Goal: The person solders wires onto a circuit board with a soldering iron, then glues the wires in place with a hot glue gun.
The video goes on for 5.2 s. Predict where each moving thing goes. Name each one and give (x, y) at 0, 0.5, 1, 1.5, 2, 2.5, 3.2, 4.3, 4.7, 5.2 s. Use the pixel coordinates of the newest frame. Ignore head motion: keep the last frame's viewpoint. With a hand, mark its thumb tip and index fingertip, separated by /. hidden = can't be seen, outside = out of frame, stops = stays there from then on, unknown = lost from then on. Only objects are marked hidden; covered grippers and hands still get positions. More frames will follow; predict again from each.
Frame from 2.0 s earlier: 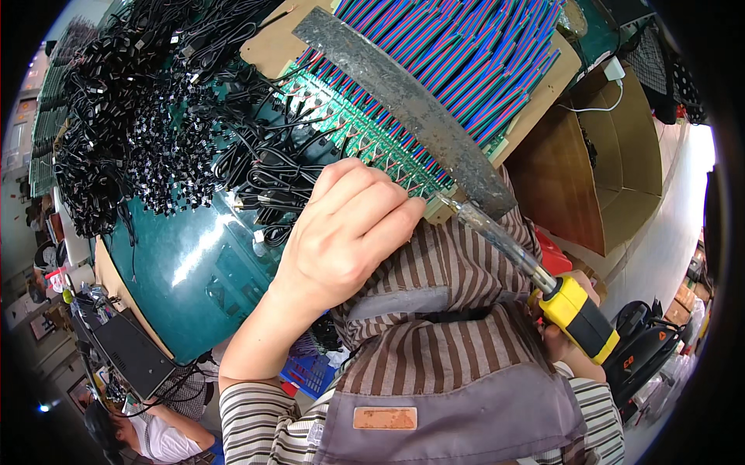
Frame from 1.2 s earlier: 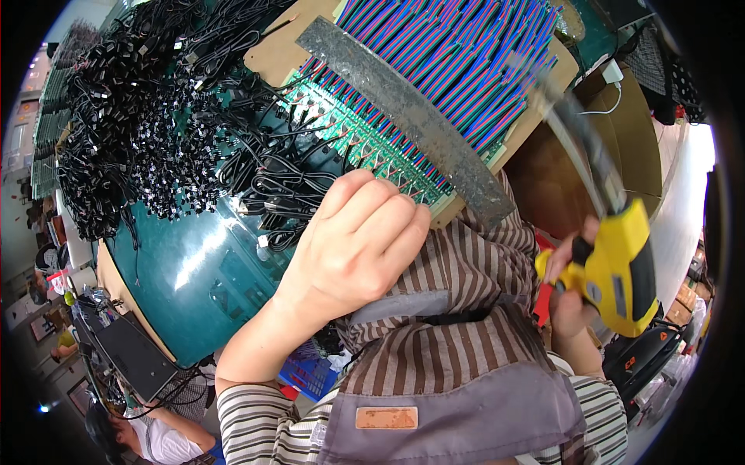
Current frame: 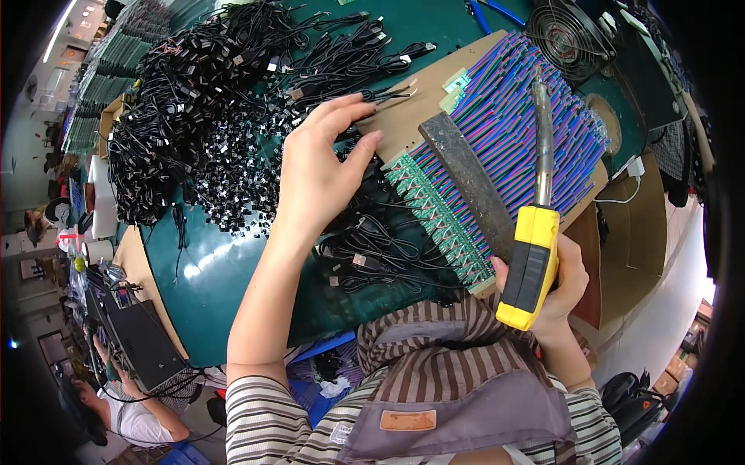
yellow soldering gun: (534, 238) (547, 249) (517, 243) (524, 242) (533, 234) (535, 227) (559, 275) (552, 285) stops
green circuit board strip with ribbon wires and black cables: (440, 216) (436, 218) (230, 317) (190, 292) stops
small black three-pin component: hidden hidden hidden hidden (337, 213) (395, 244) (495, 318) (399, 183) stops
left hand: (374, 138)/(369, 104) (387, 190)/(374, 180) (109, 277)/(118, 263) (169, 292)/(146, 297) (333, 220)/(326, 210) (386, 254)/(385, 235) (488, 326)/(497, 319) (394, 183)/(397, 185) stops
right hand: (495, 269)/(541, 230) (502, 269)/(547, 236) (498, 265)/(534, 234) (499, 258)/(536, 233) (505, 256)/(550, 222) (499, 259)/(546, 217) (500, 317)/(513, 301) (511, 326)/(508, 308) (508, 332)/(510, 307) (509, 332)/(514, 306)

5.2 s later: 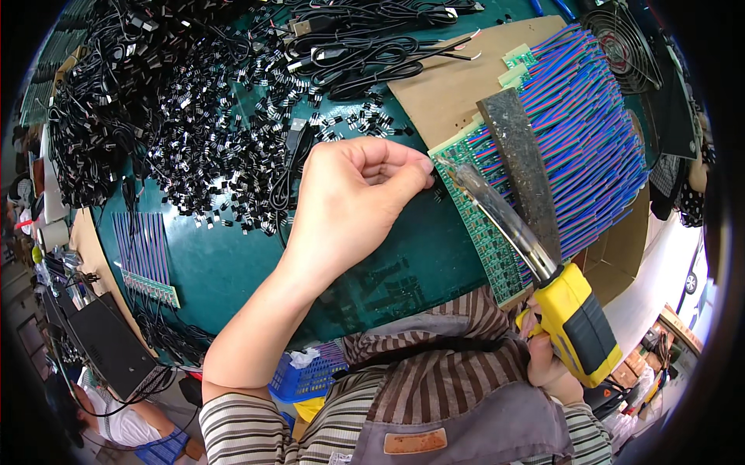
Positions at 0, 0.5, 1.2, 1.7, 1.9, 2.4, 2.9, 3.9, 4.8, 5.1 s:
yellow soldering gun: (567, 298) (566, 297) (582, 299) (580, 293) (580, 291) (578, 291) (583, 288) (566, 295) (588, 292) (582, 292)
small black three-pin component: hidden hidden hidden hidden hidden (380, 161) (446, 174) (437, 175) (438, 177) (431, 178)
left hand: (422, 164)/(421, 165) (419, 168)/(420, 169) (417, 167)/(418, 167) (382, 179)/(376, 158) (361, 187)/(352, 162) (367, 173)/(365, 157) (432, 179)/(425, 164) (425, 172)/(426, 174) (431, 181)/(423, 175) (315, 180)/(299, 172)
right hand: (519, 339)/(525, 310) (518, 338)/(523, 316) (548, 334)/(542, 308) (544, 350)/(542, 279) (549, 346)/(541, 277) (540, 359)/(538, 284) (563, 341)/(544, 280) (525, 337)/(526, 315) (559, 338)/(542, 282) (564, 336)/(540, 283)

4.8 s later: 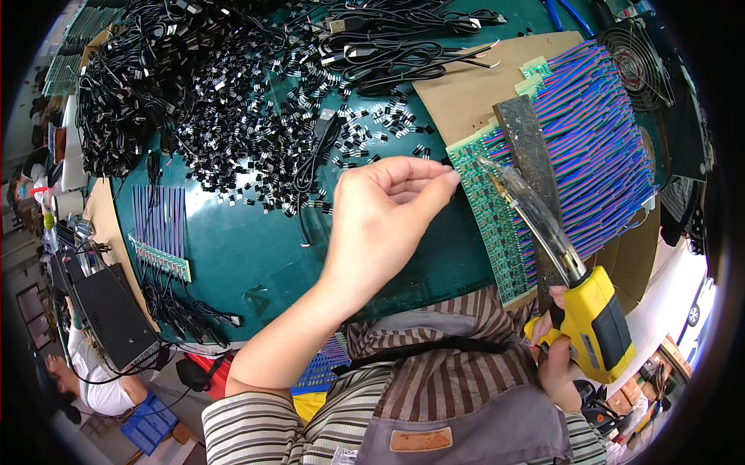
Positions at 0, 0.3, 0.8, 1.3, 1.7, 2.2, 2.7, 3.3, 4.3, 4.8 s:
yellow soldering gun: (591, 302) (586, 301) (583, 302) (583, 300) (577, 304) (574, 308) (571, 315) (592, 317) (662, 350) hidden
small black three-pin component: hidden (349, 167) (376, 174) (461, 184) (457, 179) (458, 180) (457, 181) (456, 182) (460, 190) (460, 190)
left hand: (449, 178)/(441, 173) (340, 168)/(325, 160) (357, 185)/(354, 174) (447, 193)/(440, 184) (449, 176)/(445, 186) (451, 178)/(447, 185) unknown
right hand: (559, 344)/(548, 290) (565, 342)/(546, 290) (539, 345)/(549, 292) (556, 348)/(550, 285) (536, 339)/(534, 325) (532, 343)/(534, 323) (527, 349)/(531, 328) (549, 362)/(552, 324) (637, 363)/(641, 325) (687, 323)/(693, 303)

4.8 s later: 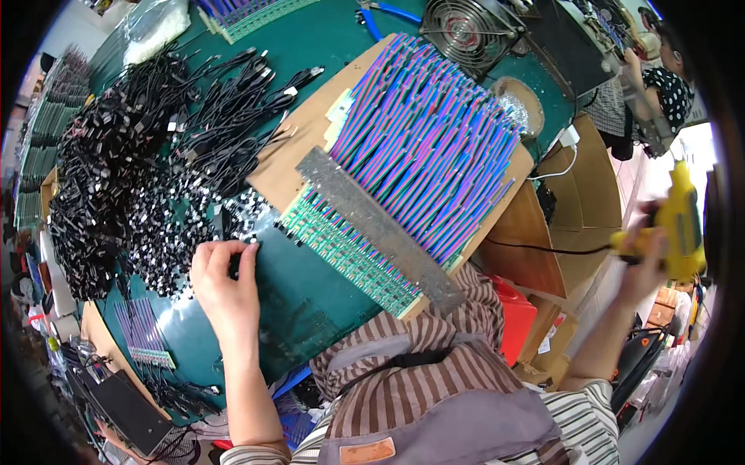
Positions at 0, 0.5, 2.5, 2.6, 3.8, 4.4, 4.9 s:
yellow soldering gun: (680, 219) hidden (504, 291) (505, 293) (504, 287) (517, 273) (514, 274)
small black three-pin component: (254, 243) (306, 260) hidden hidden (312, 244) stops
small black three-pin component: hidden hidden hidden hidden (266, 229) (355, 247) (329, 246)
left hand: (247, 246)/(240, 250) (309, 261)/(306, 248) unknown

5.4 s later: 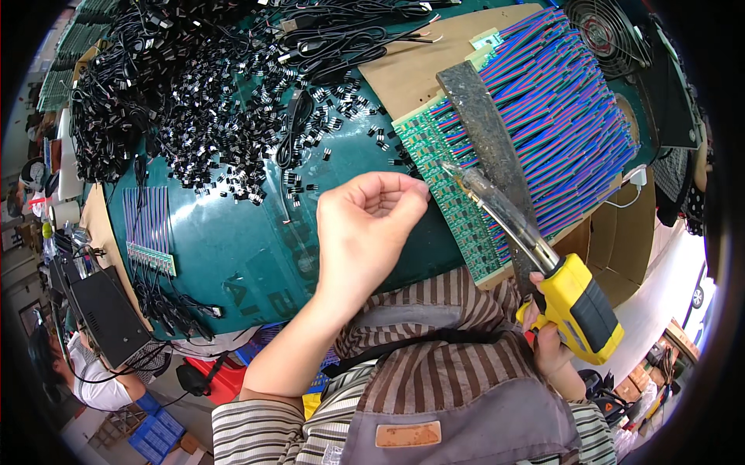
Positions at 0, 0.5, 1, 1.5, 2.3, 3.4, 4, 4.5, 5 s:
yellow soldering gun: (570, 288) (559, 301) (556, 305) (580, 298) (576, 289) (560, 304) (556, 309) (554, 310) (551, 313)
small black three-pin component: hidden hidden hidden hidden (423, 209) (428, 195) stops
left hand: (417, 185)/(416, 186) (420, 183)/(418, 187) (423, 182)/(420, 184) (427, 188)/(419, 184) (414, 210)/(417, 202) (425, 196)/(423, 196) stops
right hand: (543, 326)/(534, 293) (522, 332)/(521, 315) (521, 334)/(521, 317) (544, 327)/(534, 309) (542, 339)/(543, 275) (526, 329)/(524, 315) (520, 340)/(524, 316) (511, 348)/(528, 296) (520, 339)/(525, 315)

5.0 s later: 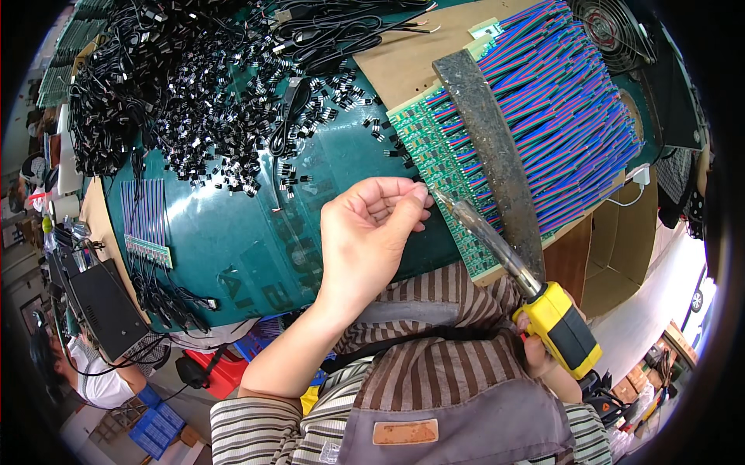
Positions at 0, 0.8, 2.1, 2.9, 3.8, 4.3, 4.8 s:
yellow soldering gun: (551, 312) (570, 306) (558, 306) (551, 316) (566, 313) (552, 312) (615, 319)
small black three-pin component: hidden (309, 179) (431, 201) (433, 201) (431, 201) (431, 201) hidden
small black three-pin component: hidden hidden hidden hidden hidden (345, 180) (366, 197)
left hand: (419, 188)/(420, 187) (300, 188)/(290, 176) (424, 204)/(415, 192) (429, 203)/(417, 196) (351, 189)/(337, 176) (336, 184)/(329, 181) (352, 209)/(357, 196)
right hand: (518, 337)/(524, 312) (535, 334)/(529, 318) (522, 334)/(523, 311) (518, 341)/(530, 315) (535, 343)/(531, 320) (524, 342)/(527, 316) (582, 344)/(575, 297)

